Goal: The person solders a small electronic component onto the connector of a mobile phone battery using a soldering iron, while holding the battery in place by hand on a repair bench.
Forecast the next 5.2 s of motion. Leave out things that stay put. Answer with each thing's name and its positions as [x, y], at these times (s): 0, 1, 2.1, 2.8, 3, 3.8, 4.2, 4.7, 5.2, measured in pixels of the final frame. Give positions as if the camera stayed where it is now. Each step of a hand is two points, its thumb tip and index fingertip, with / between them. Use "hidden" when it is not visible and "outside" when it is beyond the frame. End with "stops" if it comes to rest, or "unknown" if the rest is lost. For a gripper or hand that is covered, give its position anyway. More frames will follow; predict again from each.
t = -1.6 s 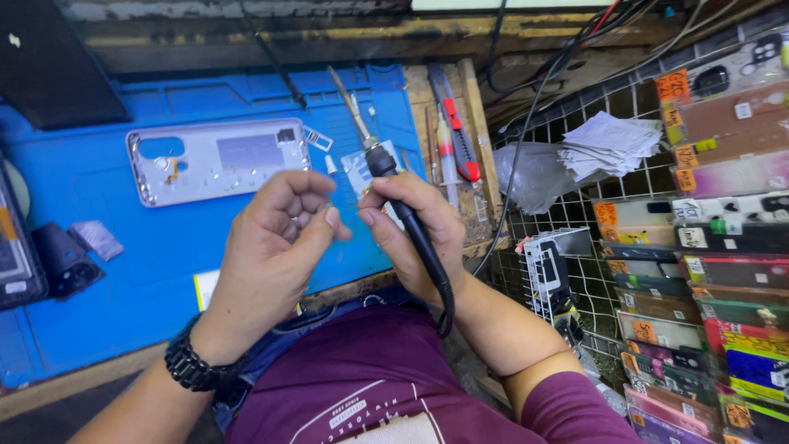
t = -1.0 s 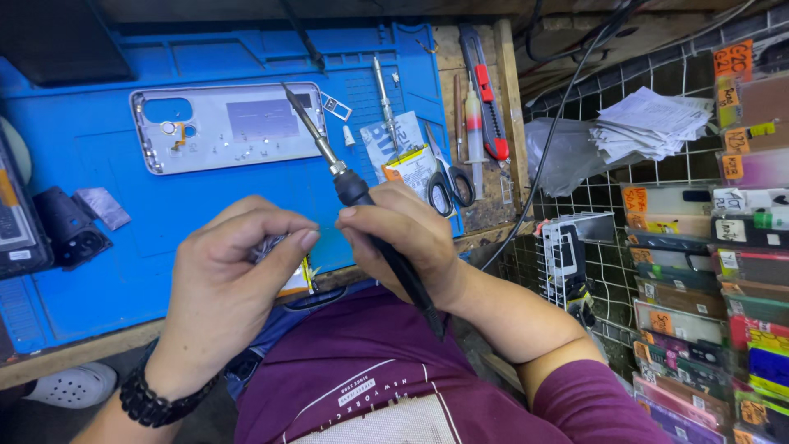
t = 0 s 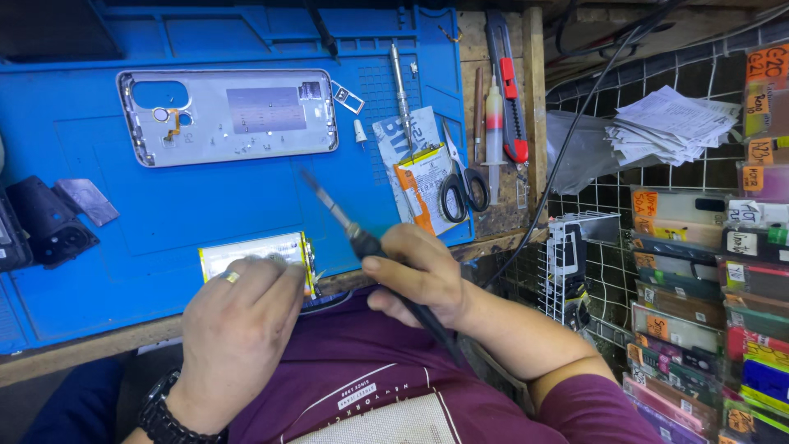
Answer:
black-handled soldering iron: [380, 268] [406, 303] [401, 302] [401, 302] [401, 302] [400, 300] [403, 302] stops
left hand: [300, 292]/[299, 272] [299, 287]/[295, 271] [301, 285]/[295, 273] [301, 280]/[294, 275] stops
right hand: [369, 295]/[371, 264] [410, 318]/[401, 291] stops

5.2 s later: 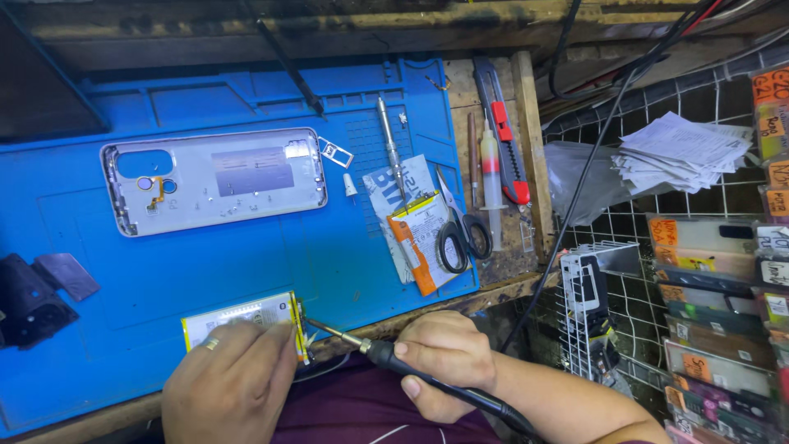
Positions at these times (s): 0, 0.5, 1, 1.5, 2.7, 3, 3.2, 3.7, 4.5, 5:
left hand: [291, 342]/[284, 332] [291, 344]/[284, 332] [291, 344]/[287, 335] [289, 351]/[279, 352] [287, 366]/[279, 362] [285, 365]/[279, 356] [284, 365]/[274, 365] [282, 364]/[268, 372] [290, 361]/[279, 367] [288, 362]/[277, 365]

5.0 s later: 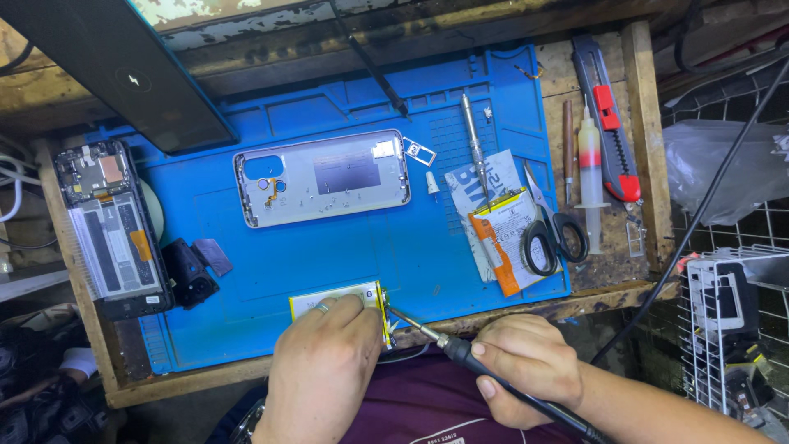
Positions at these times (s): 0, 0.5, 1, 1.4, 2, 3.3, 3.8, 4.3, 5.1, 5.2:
black-handled soldering iron: [481, 365] [481, 368] [479, 372] [479, 373] [484, 363] [455, 354] [468, 329] [482, 365] [474, 368] [474, 368]
left hand: [376, 337]/[366, 339] [376, 335]/[366, 338] [377, 334]/[366, 339] [377, 333]/[366, 338] [373, 327]/[369, 309] [416, 382]/[414, 374] [372, 337]/[367, 332] [369, 329]/[363, 323] stops
right hand: [483, 376]/[476, 347] [483, 375]/[478, 350] [478, 376]/[477, 356] [479, 376]/[476, 358] [486, 374]/[485, 350] [430, 374]/[439, 364] [450, 351]/[451, 335] [486, 380]/[484, 351] [476, 381]/[465, 355] [476, 380]/[464, 355]

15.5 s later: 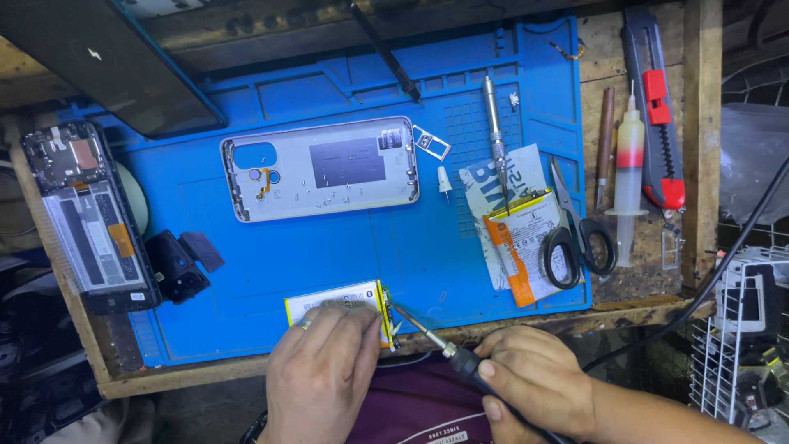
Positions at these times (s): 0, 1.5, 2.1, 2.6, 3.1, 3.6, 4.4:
black-handled soldering iron: [487, 379] [518, 329] [516, 325] [516, 326] [515, 326] [533, 336] [538, 349]
white phone battery with yellow edges: [338, 322] [334, 325] [336, 327] [336, 328] [333, 331] [332, 338] [334, 350]
left hand: [377, 324]/[371, 317] [369, 332]/[370, 313] [367, 336]/[372, 314] [365, 336]/[371, 314] [362, 344]/[371, 315] [368, 349]/[368, 325] [369, 373]/[372, 346]
right hand: [491, 388]/[484, 364] [520, 333]/[500, 318] [515, 326]/[498, 320] [512, 329]/[498, 320] [521, 326]/[503, 314] [543, 334]/[524, 327] [549, 353]/[527, 336]

